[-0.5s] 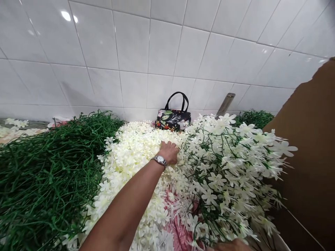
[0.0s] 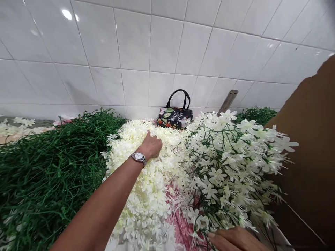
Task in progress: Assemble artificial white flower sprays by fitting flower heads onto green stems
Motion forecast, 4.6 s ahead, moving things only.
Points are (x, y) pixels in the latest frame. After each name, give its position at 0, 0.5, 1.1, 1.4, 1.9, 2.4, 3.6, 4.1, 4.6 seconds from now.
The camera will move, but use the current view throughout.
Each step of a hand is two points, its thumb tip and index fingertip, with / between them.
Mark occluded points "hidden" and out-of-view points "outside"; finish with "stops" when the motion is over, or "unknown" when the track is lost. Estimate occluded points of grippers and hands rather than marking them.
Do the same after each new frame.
tangled bundle of green stems: (55, 176) (55, 176) (55, 176) (55, 176) (55, 176) (55, 176) (55, 176) (55, 184) (64, 177)
left hand: (155, 150)/(157, 153) (160, 152)/(165, 152) (159, 181)/(160, 182) (162, 182)/(165, 185) (157, 226)/(159, 226) outside/(151, 243) outside outside/(55, 213) outside/(30, 195)

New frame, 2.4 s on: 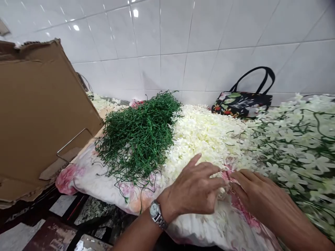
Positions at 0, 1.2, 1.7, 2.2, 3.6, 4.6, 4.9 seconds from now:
tangled bundle of green stems: (139, 138) (139, 138) (143, 134) (145, 132) (146, 123) (150, 124) (149, 125)
left hand: (209, 185)/(216, 184) (160, 177)/(167, 169) (140, 173)/(148, 147) (127, 137)/(138, 133) (132, 131)/(132, 118) (135, 116)/(136, 113) (135, 116)/(135, 114)

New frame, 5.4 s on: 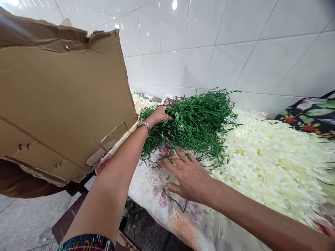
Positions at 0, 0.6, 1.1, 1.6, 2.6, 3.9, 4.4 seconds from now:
tangled bundle of green stems: (189, 125) (188, 121) (184, 116) (184, 116) (188, 116) (185, 118) (179, 124)
bunch of white plastic stamens: (162, 180) (162, 180) (162, 180) (162, 180) (169, 173) (192, 148) (254, 174)
left hand: (172, 120)/(174, 114) (172, 116)/(173, 111) (183, 127)/(180, 99) (184, 119)/(177, 98) (184, 121)/(179, 101) (178, 124)/(179, 105) (172, 134)/(179, 116)
right hand: (166, 184)/(161, 162) (192, 148)/(185, 149) (192, 124)/(183, 128) (190, 156)/(176, 148) (161, 188)/(163, 151) (183, 150)/(178, 144) unknown

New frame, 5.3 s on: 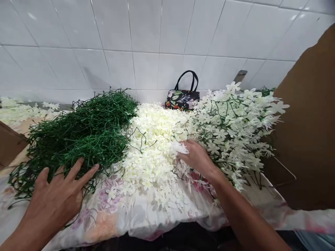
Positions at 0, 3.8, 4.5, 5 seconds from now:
tangled bundle of green stems: (79, 142) (94, 145) (88, 144) (92, 145)
bunch of white plastic stamens: (181, 150) hidden (185, 158) (185, 158)
left hand: (76, 184)/(95, 166) (104, 127)/(101, 106) (82, 150)/(88, 135) (121, 191)/(130, 181)

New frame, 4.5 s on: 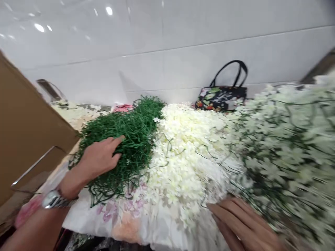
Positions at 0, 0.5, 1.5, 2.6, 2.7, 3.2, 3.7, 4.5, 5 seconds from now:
tangled bundle of green stems: (119, 144) (126, 149) stops
single branched green stem: hidden hidden (198, 194) (184, 235) (184, 234) outside (192, 246) outside outside
single white plastic stamen: hidden hidden hidden hidden hidden hidden hidden (216, 233) (207, 232)
left hand: (114, 150)/(120, 135) (146, 201)/(156, 194) (202, 205)/(202, 212) (193, 229)/(189, 229) (190, 226)/(183, 222) (189, 230)/(190, 234) (197, 231)/(200, 237) (208, 235)/(217, 231) (192, 231)/(187, 235)
right hand: (226, 219)/(213, 213) (234, 218)/(224, 219) (213, 225)/(203, 227) (209, 231)/(198, 233) (212, 231)/(201, 230) (248, 232)/(232, 228) (230, 237)/(221, 240) (224, 234)/(220, 240) (228, 242)/(214, 242)

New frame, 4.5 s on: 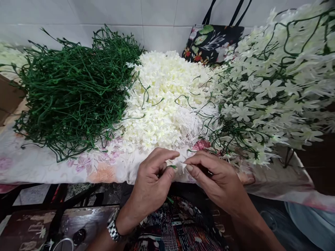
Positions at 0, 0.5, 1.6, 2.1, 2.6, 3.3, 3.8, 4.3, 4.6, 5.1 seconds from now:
single branched green stem: (167, 180) (151, 185) (154, 188) (148, 192) (143, 181) (156, 182) (160, 182) (165, 188) (164, 185) (162, 182)
small white flower head: hidden (161, 170) (166, 173) (167, 178) (164, 181) (168, 181) (176, 178) (172, 183) (170, 181) (168, 179)
single white plastic stamen: (182, 165) (175, 166) (169, 175) (170, 178) hidden hidden (184, 177) (183, 180) stops
left hand: (174, 167)/(182, 162) (160, 167)/(156, 170) (156, 179)/(167, 179) (160, 180)/(165, 174) (164, 176)/(163, 177) (168, 180)/(167, 183) (162, 179)/(173, 180) (165, 186)/(174, 200) (166, 181)/(165, 202) (165, 180)/(166, 195)
right hand: (188, 164)/(184, 169) (190, 169)/(179, 172) (174, 175)/(172, 183) (174, 178)/(173, 186) (171, 180)/(166, 179) (169, 185)/(168, 183) (176, 176)/(177, 181) (177, 182)/(176, 191) (174, 179)/(173, 189) (171, 177)/(169, 185)

